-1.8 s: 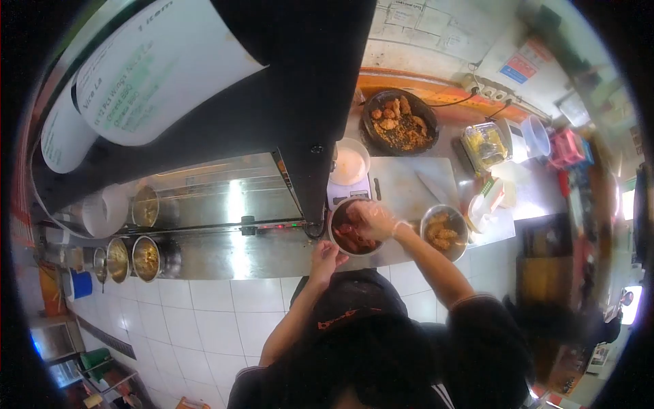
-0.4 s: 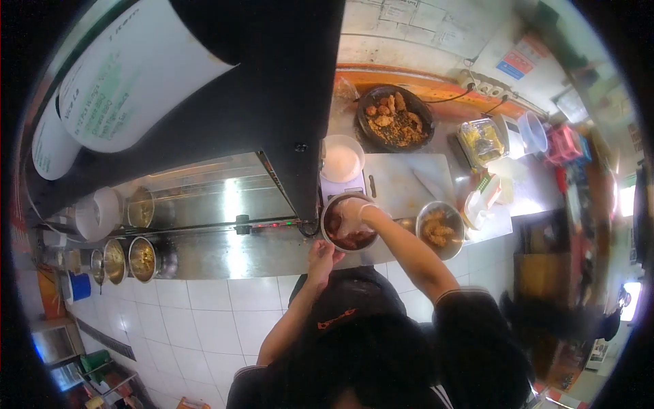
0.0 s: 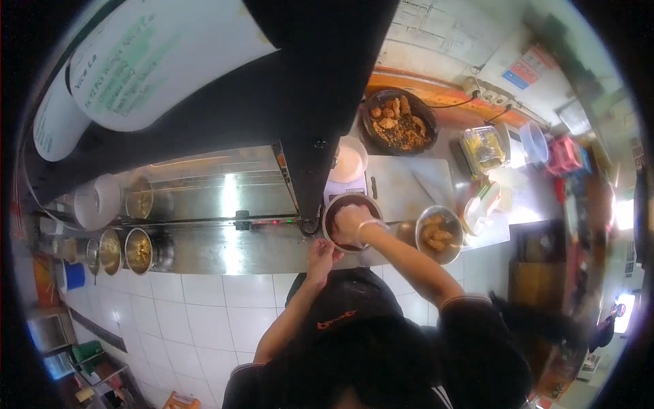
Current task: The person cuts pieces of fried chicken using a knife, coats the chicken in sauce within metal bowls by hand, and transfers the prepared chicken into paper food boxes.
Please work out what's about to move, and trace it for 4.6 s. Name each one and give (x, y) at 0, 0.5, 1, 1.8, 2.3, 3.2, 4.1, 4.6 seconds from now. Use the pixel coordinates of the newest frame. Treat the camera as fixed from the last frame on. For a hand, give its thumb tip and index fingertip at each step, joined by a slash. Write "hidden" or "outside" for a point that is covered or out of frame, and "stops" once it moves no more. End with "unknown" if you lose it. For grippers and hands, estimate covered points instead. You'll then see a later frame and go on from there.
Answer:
steel bowl with red sauce: (353, 222) (353, 223) (353, 225) (357, 224) (375, 226) (486, 205) (486, 193) (476, 209)
red sauce-coated chicken pieces: (347, 229) (348, 228) (352, 232) (354, 226) (397, 240) (489, 207) (491, 196) (477, 209)
left hand: (331, 242)/(331, 242) (332, 241)/(331, 242) (330, 241)/(331, 243) (337, 241)/(334, 240) (349, 234)/(344, 229) (469, 209)/(464, 209) (472, 198)/(467, 199) (464, 218)/(460, 218)
right hand: (339, 239)/(344, 227) (339, 226)/(342, 221) (344, 226)/(341, 218) (352, 224)/(356, 222) (392, 241)/(393, 229) (532, 246)/(524, 235) (525, 239)/(519, 228) (479, 211)/(478, 209)

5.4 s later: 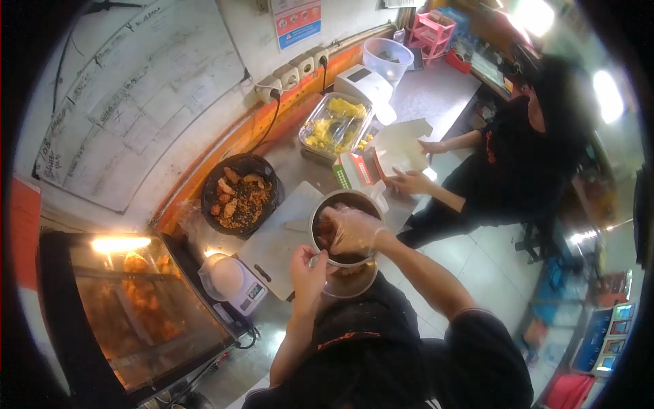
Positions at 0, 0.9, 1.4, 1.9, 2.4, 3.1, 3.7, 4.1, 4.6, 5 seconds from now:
steel bowl with red sauce: (346, 228) (376, 165) (380, 155) (368, 153) (360, 153) (370, 156) (387, 139) (402, 125) (411, 125) (412, 123)
red sauce-coated chicken pieces: (331, 230) (380, 154) (410, 125) (418, 140) (404, 142) (413, 143) stops
left hand: (322, 251)/(316, 252) (367, 185)/(362, 188) (373, 173)/(369, 176) (363, 173)/(359, 177) (355, 174)/(350, 178) (363, 178)/(359, 181) (379, 159)/(374, 163) (395, 142)/(392, 144) (403, 143)/(401, 143) (402, 140)/(401, 139)
right hand: (330, 246)/(327, 221) (379, 161)/(374, 135) (407, 124)/(402, 116) (423, 134)/(424, 134) (401, 134)/(407, 135) (391, 139)/(383, 133) (383, 160)/(379, 157) (398, 147)/(394, 145) (406, 152)/(401, 147) (416, 152)/(411, 149)

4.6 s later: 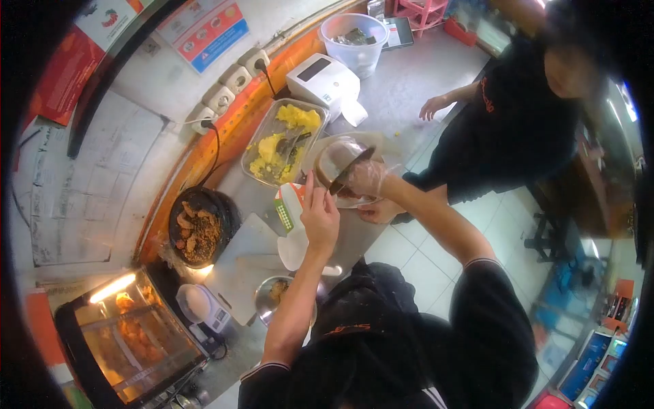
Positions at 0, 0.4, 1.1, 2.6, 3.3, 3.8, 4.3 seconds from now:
steel bowl with red sauce: (343, 164) (344, 162) (318, 172) (198, 402) (205, 388) (210, 381) (200, 393)
left hand: (329, 193)/(326, 193) (325, 190)/(323, 191) (309, 208)/(306, 213) outside (188, 400)/(187, 399) (190, 392)/(189, 390) (186, 403)/(182, 403)
right hand: (348, 191)/(342, 182) (365, 186)/(359, 182) (340, 141)/(336, 136) (182, 398)/(184, 397) (190, 400)/(190, 397) outside/(203, 404) (259, 379)/(262, 371)

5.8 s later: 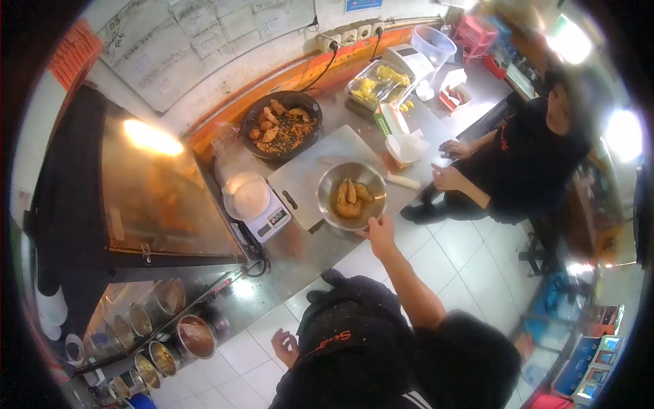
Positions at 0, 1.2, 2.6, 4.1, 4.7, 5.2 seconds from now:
steel bowl of golden fried chicken: (352, 196) (317, 181) hidden hidden hidden hidden
clear plastic glove: hidden hidden hidden (121, 349) (117, 383) (136, 404)
left hand: (291, 336)/(287, 334) (297, 341)/(295, 341) (135, 407)/(132, 408) (125, 354)/(126, 352) (123, 398)/(121, 398) (131, 401)/(126, 395)
right hand: (369, 219)/(368, 215) (338, 196)/(337, 197) (240, 350)/(244, 350) (214, 400)/(218, 400) (123, 380)/(124, 380) (142, 404)/(141, 402)

